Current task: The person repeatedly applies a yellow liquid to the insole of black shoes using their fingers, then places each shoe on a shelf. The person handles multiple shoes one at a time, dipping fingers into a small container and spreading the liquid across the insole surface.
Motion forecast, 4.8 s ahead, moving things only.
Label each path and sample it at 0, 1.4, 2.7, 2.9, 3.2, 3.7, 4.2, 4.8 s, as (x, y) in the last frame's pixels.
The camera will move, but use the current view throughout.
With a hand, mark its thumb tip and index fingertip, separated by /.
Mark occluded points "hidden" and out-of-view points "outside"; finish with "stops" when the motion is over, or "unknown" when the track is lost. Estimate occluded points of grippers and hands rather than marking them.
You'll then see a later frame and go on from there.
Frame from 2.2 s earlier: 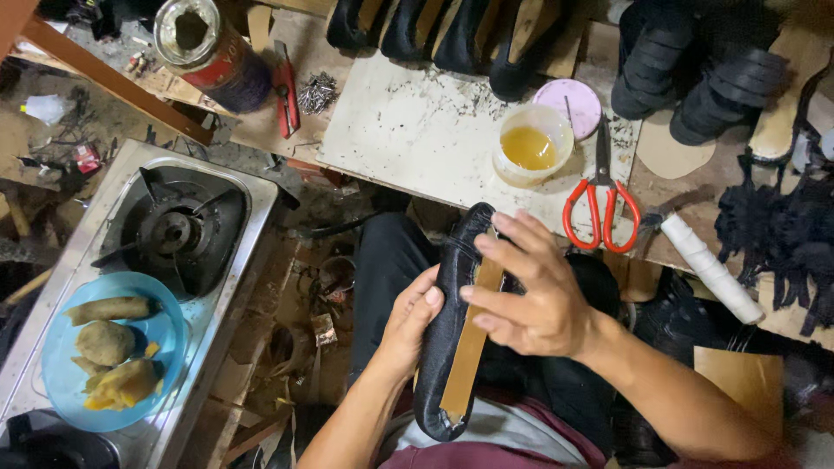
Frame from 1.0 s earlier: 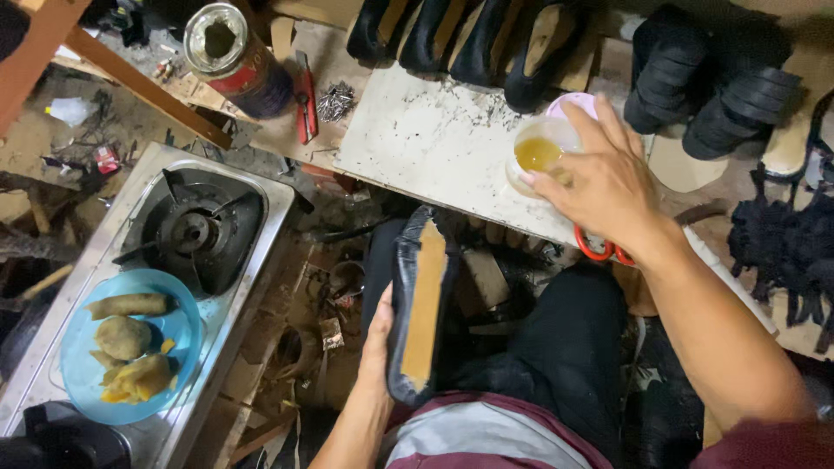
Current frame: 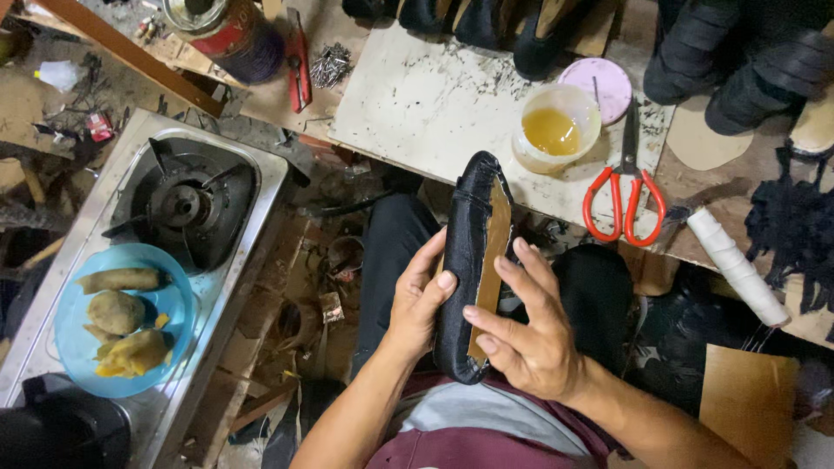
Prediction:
black shoe with tan sole: (474, 267) (402, 298) (435, 302) (430, 301) (441, 300) (444, 305) stops
left hand: (451, 275)/(451, 229) (382, 263)/(427, 254) (394, 281)/(434, 244) (391, 281)/(431, 242) (400, 285)/(444, 238) (406, 288)/(450, 243) stops
right hand: (481, 335)/(469, 312) (495, 347)/(532, 283) (521, 149)/(544, 135) (557, 146)/(571, 168) (524, 251)/(519, 220) (491, 258)/(488, 221) (512, 246)/(506, 219) (503, 255)/(497, 233)

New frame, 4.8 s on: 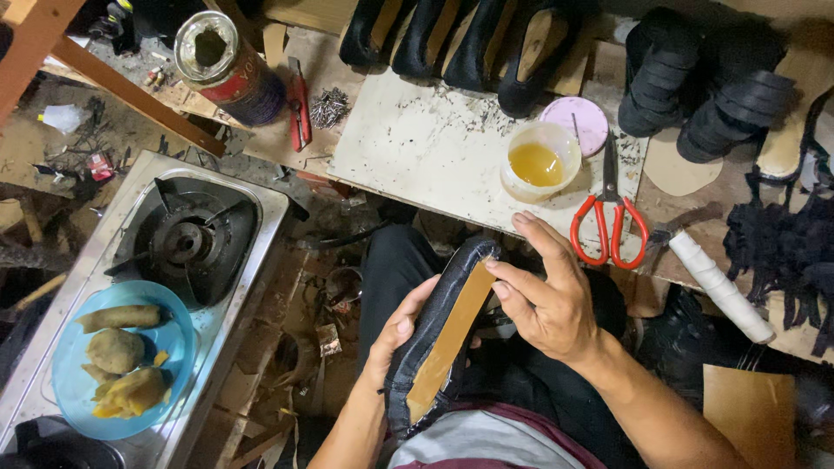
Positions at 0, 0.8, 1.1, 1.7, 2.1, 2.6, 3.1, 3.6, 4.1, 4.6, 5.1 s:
black shoe with tan sole: (442, 336) (433, 336) (434, 337) (430, 338) (436, 335) (441, 333) (446, 332) (435, 323) (453, 317) (472, 312) (467, 309)
left hand: (404, 320)/(446, 276) (394, 320)/(431, 275) (395, 320)/(431, 275) (390, 321)/(430, 274) (396, 320)/(436, 272) (400, 319)/(437, 273) (411, 319)/(444, 273) (398, 309)/(427, 261) (415, 312)/(441, 259) (435, 302)/(451, 255) (441, 293)/(452, 254)
right hand: (497, 281)/(491, 261) (538, 208)/(539, 182) (509, 185)/(533, 157) (530, 162)/(550, 159) (534, 184)/(551, 185) (490, 291)/(485, 251) (484, 285)/(474, 259) (504, 194)/(527, 160) (521, 275)/(504, 250) (468, 353)/(453, 326) (451, 380)/(441, 354)

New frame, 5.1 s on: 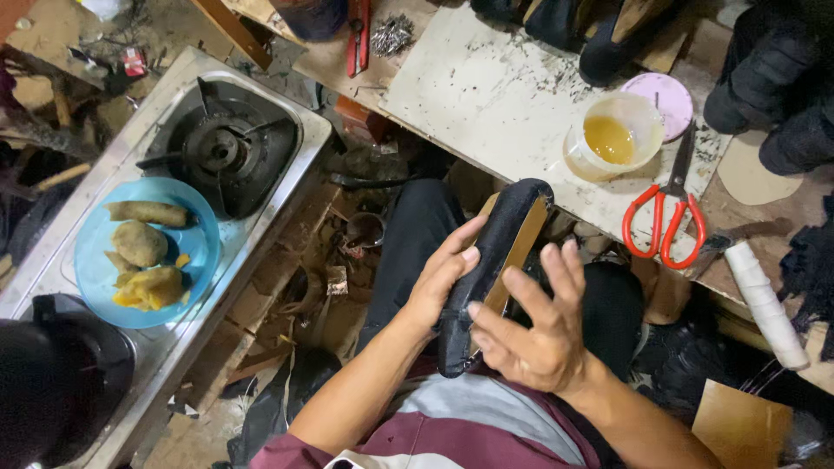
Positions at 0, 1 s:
black shoe with tan sole: (493, 276) (478, 299)
left hand: (470, 254)/(488, 218) (410, 260)/(486, 262)
right hand: (468, 340)/(462, 313) (561, 261)/(549, 192)

